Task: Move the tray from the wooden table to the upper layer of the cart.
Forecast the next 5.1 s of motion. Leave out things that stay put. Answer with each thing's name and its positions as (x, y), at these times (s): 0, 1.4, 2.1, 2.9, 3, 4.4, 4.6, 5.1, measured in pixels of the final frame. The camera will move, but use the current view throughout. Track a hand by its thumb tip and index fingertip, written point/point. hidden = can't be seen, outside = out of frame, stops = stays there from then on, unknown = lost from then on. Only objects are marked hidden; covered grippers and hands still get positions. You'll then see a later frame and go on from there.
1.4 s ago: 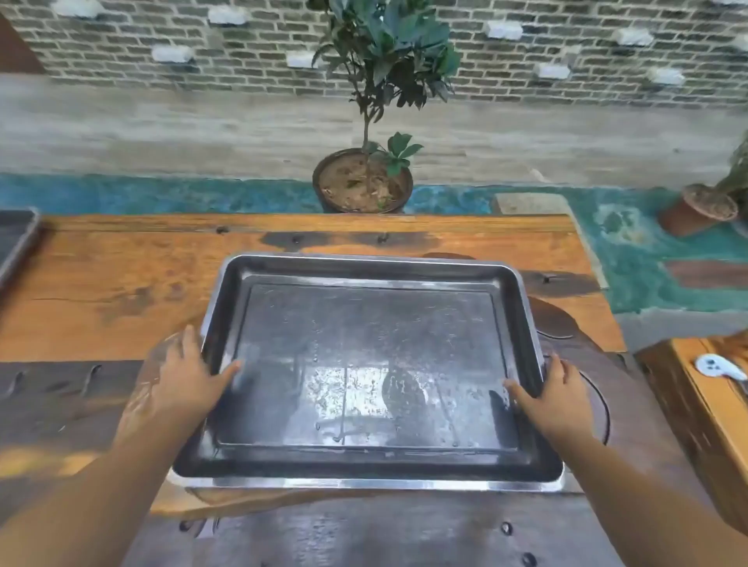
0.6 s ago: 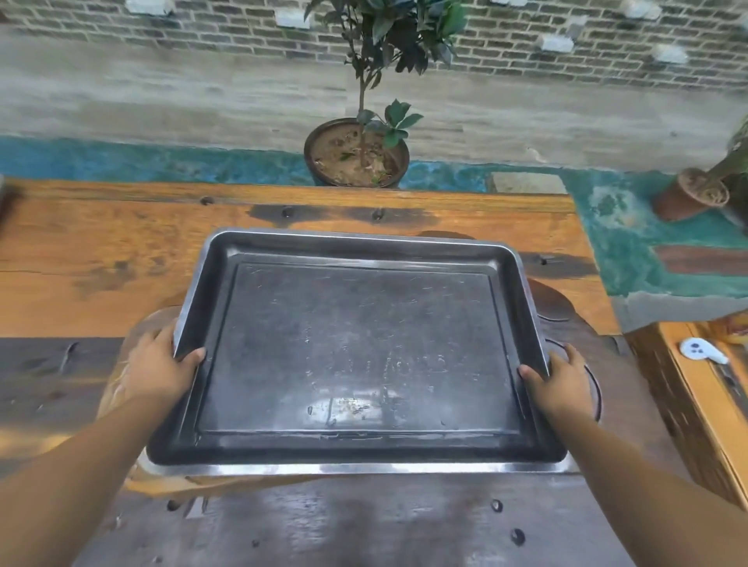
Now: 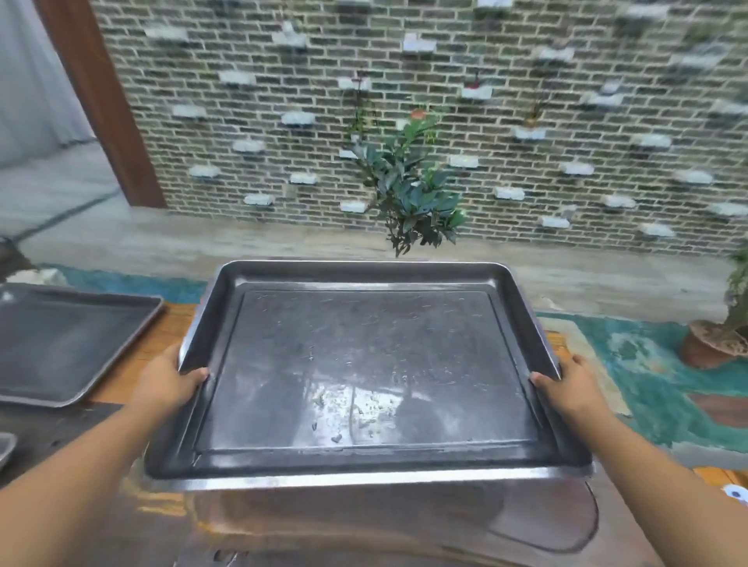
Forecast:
dark steel tray: (366, 365) outside hidden hidden hidden hidden hidden hidden
right hand: (531, 376)/(542, 367) outside outside outside outside unknown

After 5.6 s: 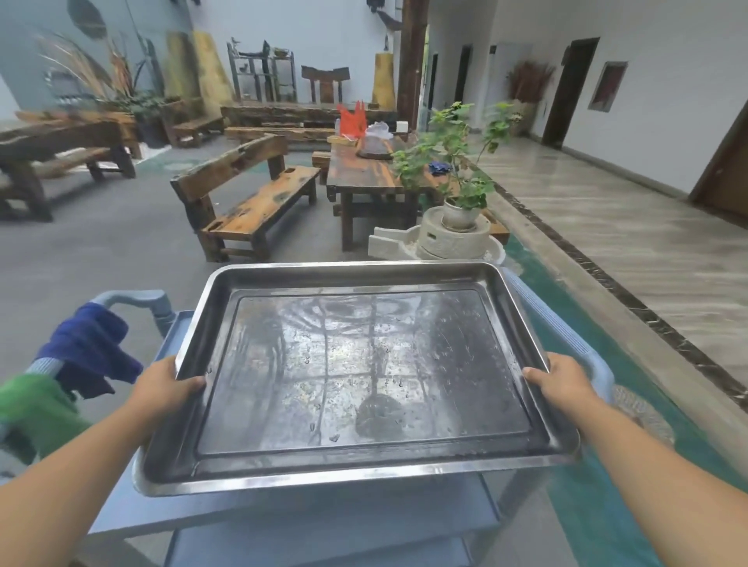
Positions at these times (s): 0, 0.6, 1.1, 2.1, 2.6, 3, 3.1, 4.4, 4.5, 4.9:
dark steel tray: (360, 368) (355, 354) (343, 368) (342, 400) (342, 399) (342, 397) (342, 396) (341, 388) stops
left hand: (204, 380)/(193, 374) (228, 355)/(220, 348) (215, 365)/(205, 360) (214, 394)/(202, 400) (214, 394)/(201, 404) (215, 393)/(201, 403) (215, 393)/(201, 404) (338, 441)/(323, 420) stops
right hand: (523, 373)/(527, 375) (490, 333)/(492, 334) (469, 346)/(473, 347) (459, 370)/(465, 368) (459, 369)/(464, 373) (459, 369)/(464, 374) (458, 369)/(464, 374) (370, 431)/(382, 399) stops

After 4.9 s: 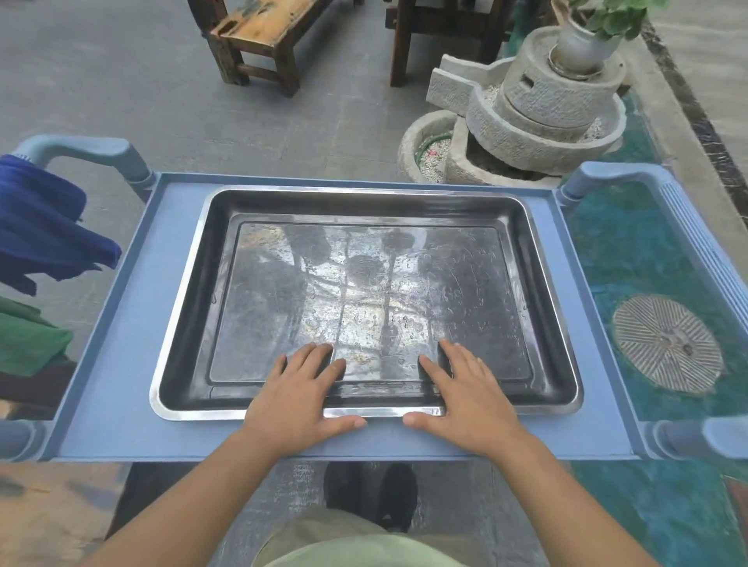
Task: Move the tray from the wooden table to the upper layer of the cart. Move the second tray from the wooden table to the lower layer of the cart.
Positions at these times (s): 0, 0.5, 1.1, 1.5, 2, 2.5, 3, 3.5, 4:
dark steel tray: (368, 299) (358, 306) (350, 307) stops
left hand: (363, 416)/(343, 360) (381, 416)/(346, 364) (387, 417)/(348, 371) (385, 417)/(358, 381) (366, 343)/(354, 321) (369, 281)/(361, 260) (371, 251)/(366, 228) (426, 270)/(435, 248) (631, 479)/(649, 453)
right hand: (404, 416)/(422, 349) (420, 410)/(424, 341) (425, 407)/(424, 340) (427, 400)/(422, 342) (423, 344)/(431, 317) (428, 275)/(438, 246) (435, 261)/(444, 240) (497, 302)/(517, 293) outside

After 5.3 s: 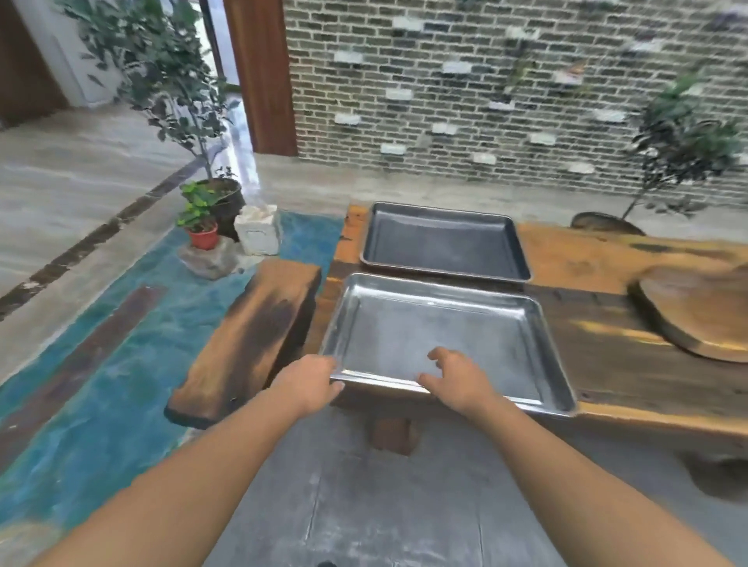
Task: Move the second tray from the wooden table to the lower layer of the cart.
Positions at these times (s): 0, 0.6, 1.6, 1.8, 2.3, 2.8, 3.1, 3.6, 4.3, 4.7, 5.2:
shiny wet steel tray: (442, 343) (442, 343) (442, 343) (436, 344) (435, 346) (437, 337) (426, 295) (355, 293) (86, 553) outside outside
left hand: (341, 381)/(333, 369) (397, 324)/(391, 313) (352, 320)/(327, 295) (347, 324)/(318, 313) (346, 325)/(325, 317) (339, 318)/(330, 320) (319, 291)/(311, 272) (223, 345)/(224, 343) outside unknown
right hand: (415, 375)/(430, 358) (471, 338)/(484, 333) (532, 357)/(559, 353) (535, 362)/(562, 363) (543, 365)/(558, 366) (544, 348)/(554, 350) (527, 297)/(533, 297) (441, 256)/(444, 252) (213, 346)/(213, 343) (33, 477)/(28, 473) outside

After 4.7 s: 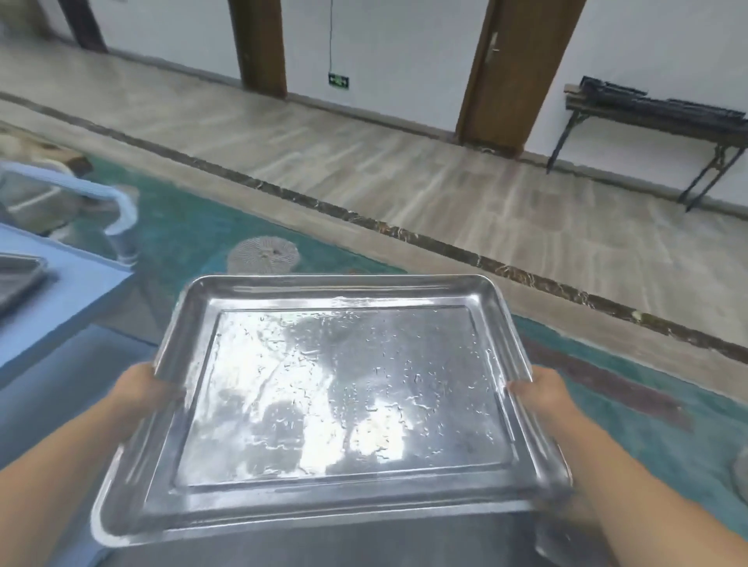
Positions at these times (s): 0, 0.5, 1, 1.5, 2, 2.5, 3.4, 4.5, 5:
shiny wet steel tray: (345, 395) (264, 420) (142, 510) (46, 532) (32, 505) (19, 474) (9, 457) outside outside
left hand: (180, 396)/(175, 394) outside outside outside outside outside outside (10, 530)/outside (12, 522)/outside
right hand: (509, 390)/(511, 386) (392, 329)/(396, 318) (271, 348)/(271, 343) (204, 369)/(203, 365) (165, 370)/(162, 364) (127, 364)/(134, 357) (117, 360)/(126, 347) (75, 459)/(69, 431) (71, 453)/(78, 432)

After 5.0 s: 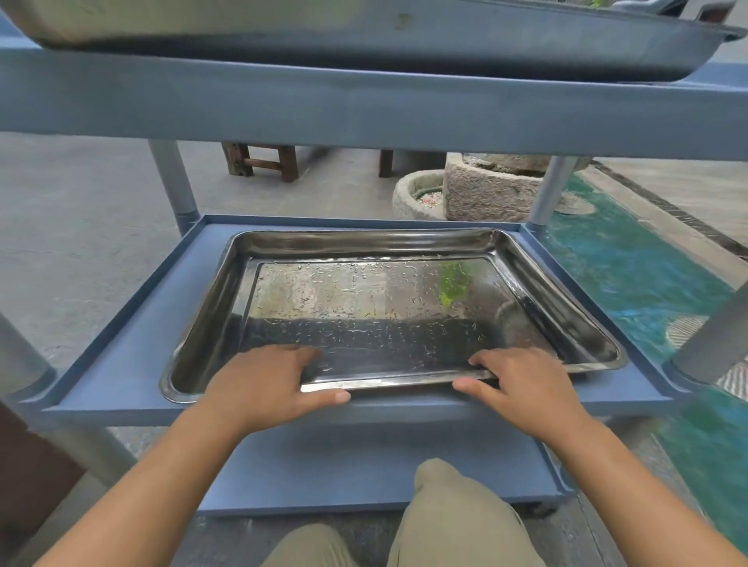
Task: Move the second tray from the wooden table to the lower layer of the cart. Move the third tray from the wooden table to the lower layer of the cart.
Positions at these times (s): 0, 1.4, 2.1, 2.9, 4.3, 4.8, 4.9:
shiny wet steel tray: (380, 313) (378, 287) (375, 160) (375, 160) hidden hidden hidden
left hand: (346, 394)/(326, 349) (378, 365)/(335, 352) (324, 300)/(293, 301) (685, 118)/(595, 157) unknown
right hand: (458, 380)/(468, 359) (464, 339)/(474, 332) (551, 289)/(555, 303) outside unknown

